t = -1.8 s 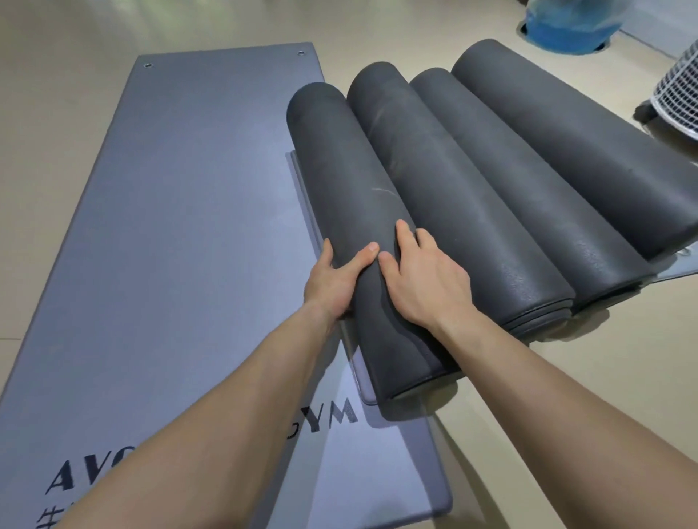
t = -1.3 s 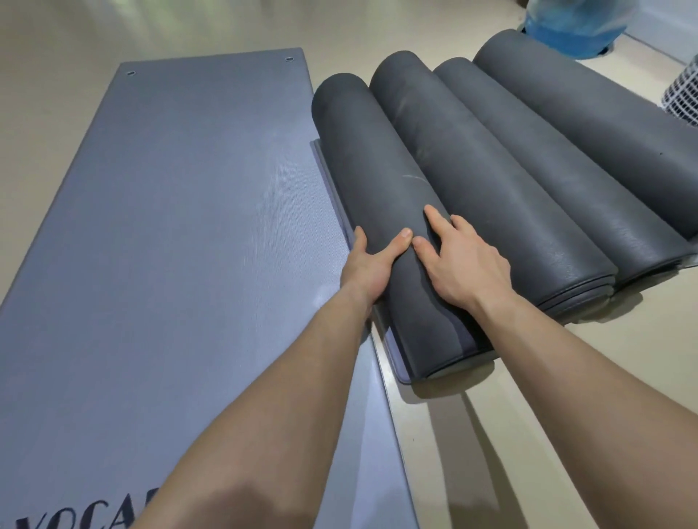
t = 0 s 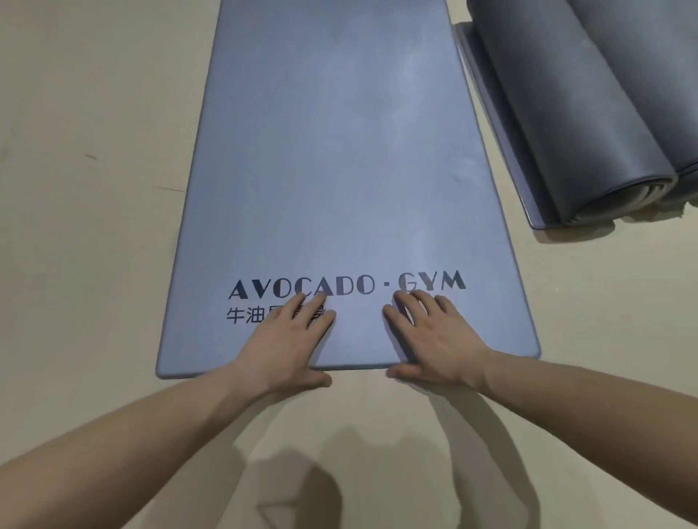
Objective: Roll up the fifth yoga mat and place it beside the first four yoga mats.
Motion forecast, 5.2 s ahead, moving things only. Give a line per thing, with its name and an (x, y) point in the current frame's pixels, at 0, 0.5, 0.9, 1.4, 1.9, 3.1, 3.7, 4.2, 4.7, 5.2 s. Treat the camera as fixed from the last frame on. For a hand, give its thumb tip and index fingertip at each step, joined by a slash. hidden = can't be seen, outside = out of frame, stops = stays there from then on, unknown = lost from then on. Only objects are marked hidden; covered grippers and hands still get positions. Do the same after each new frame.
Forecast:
blue-gray yoga mat with dark underside: (344, 131) (341, 140) (339, 121) (339, 123) (344, 144) (342, 146) (343, 156) (338, 158) (339, 165) (338, 175)
left hand: (331, 377)/(330, 312) (296, 344)/(300, 337) (283, 256)/(292, 240) (311, 274)/(302, 199) (317, 277)/(316, 220) (318, 263)/(329, 197) (315, 268)/(328, 213) (314, 256)/(315, 195) (294, 245)/(303, 188) (307, 260)/(305, 181)
right hand: (392, 368)/(400, 316) (404, 347)/(406, 335) (393, 230)/(397, 226) (389, 229)/(387, 195) (396, 272)/(383, 213) (382, 254)/(381, 196) (409, 263)/(380, 219) (380, 269)/(374, 188) (381, 241)/(365, 196) (382, 254)/(371, 186)

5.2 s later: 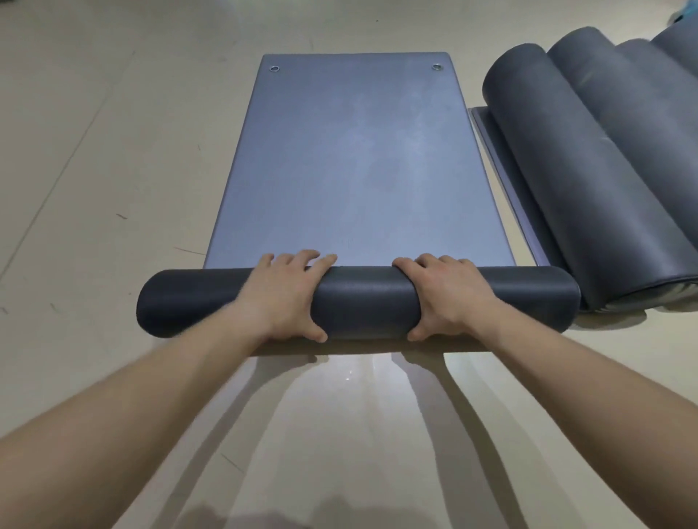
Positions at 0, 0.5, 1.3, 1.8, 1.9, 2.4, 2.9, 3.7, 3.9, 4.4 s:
blue-gray yoga mat with dark underside: (360, 251) (360, 239) (362, 252) (362, 267) (362, 266) (363, 248) (368, 281) (364, 246) (366, 270) (372, 292)
left hand: (325, 340)/(327, 256) (324, 328)/(325, 249) (326, 329)/(327, 252) (328, 333)/(335, 262) (333, 345)/(337, 254) (322, 316)/(320, 235) (314, 335)/(327, 278) (328, 296)/(326, 220) (326, 316)/(325, 249) (317, 371)/(311, 267)
right hand: (404, 338)/(394, 266) (396, 324)/(388, 249) (392, 324)/(382, 246) (398, 339)/(382, 267) (397, 329)/(379, 260) (392, 308)/(381, 226) (388, 350)/(386, 253) (387, 295)/(383, 218) (395, 315)/(391, 254) (393, 352)/(395, 252)

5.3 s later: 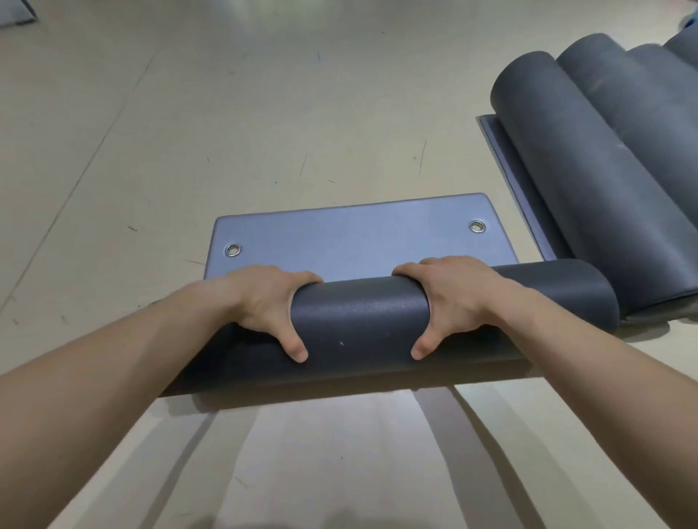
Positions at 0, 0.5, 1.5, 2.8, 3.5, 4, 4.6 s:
blue-gray yoga mat with dark underside: (371, 316) (365, 296) (365, 306) (424, 302) (492, 223) (519, 195) (513, 183)
left hand: (305, 359)/(321, 289) (321, 358)/(297, 264) (314, 330)/(316, 267) (434, 342)/(404, 299) (550, 231)/(475, 230) (543, 210)/(500, 213) (426, 213)/(399, 209)
right hand: (407, 353)/(392, 272) (393, 340)/(391, 244) (391, 372)/(375, 264) (465, 271)/(463, 265) (543, 241)/(556, 217) (553, 227)/(577, 202) (615, 219)/(604, 214)

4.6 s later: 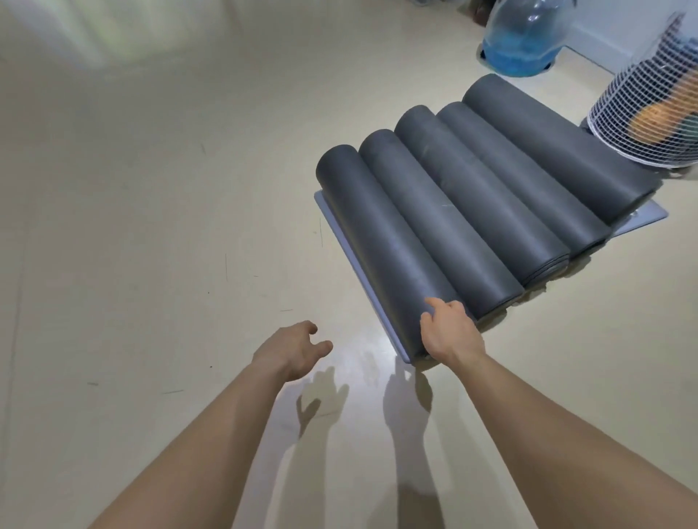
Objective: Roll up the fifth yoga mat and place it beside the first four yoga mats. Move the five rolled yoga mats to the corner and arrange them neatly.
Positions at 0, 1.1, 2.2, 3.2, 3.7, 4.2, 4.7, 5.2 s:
blue-gray yoga mat with dark underside: (390, 247) (390, 247) (375, 246) (370, 249) (374, 248) (372, 252) (369, 255) (363, 247)
left hand: (327, 338)/(311, 327) (331, 183)/(324, 171) (338, 156)/(327, 155) (334, 158)/(314, 163) (342, 186)/(323, 220) (334, 199)/(337, 233) (355, 216)/(345, 237) (358, 204)/(338, 222)
right hand: (431, 310)/(430, 296) (419, 299)/(438, 313) (427, 308)/(441, 349) (436, 313)/(437, 351) (399, 244)/(418, 251) (364, 231)/(406, 233) (339, 244)/(390, 232) (334, 237)/(386, 236)

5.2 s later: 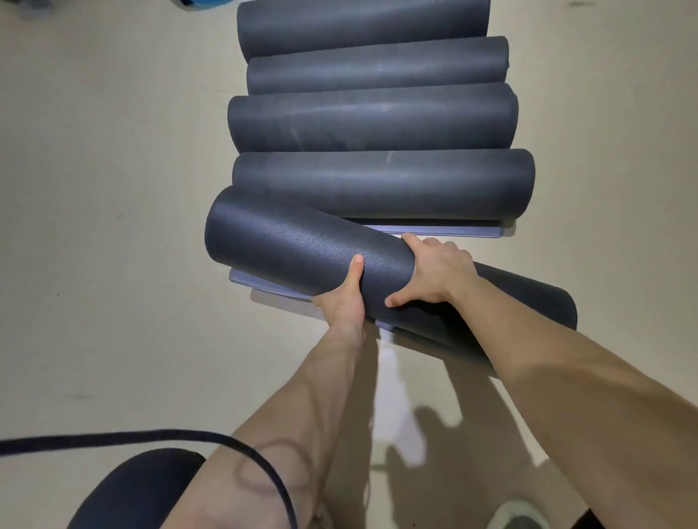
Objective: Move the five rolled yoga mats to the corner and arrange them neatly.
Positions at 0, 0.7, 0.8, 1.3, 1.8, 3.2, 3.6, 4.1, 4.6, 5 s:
blue-gray yoga mat with dark underside: (387, 275) hidden hidden hidden hidden outside outside outside outside outside

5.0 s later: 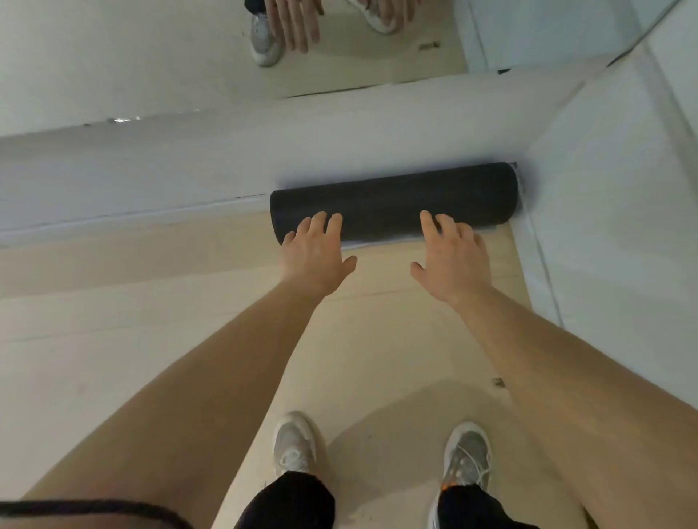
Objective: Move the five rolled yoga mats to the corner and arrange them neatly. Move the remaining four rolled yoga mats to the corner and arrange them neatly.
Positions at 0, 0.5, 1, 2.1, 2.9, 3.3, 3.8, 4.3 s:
left hand: (355, 253)/(334, 209) outside unknown
right hand: (409, 262)/(427, 209) outside/(196, 435) unknown

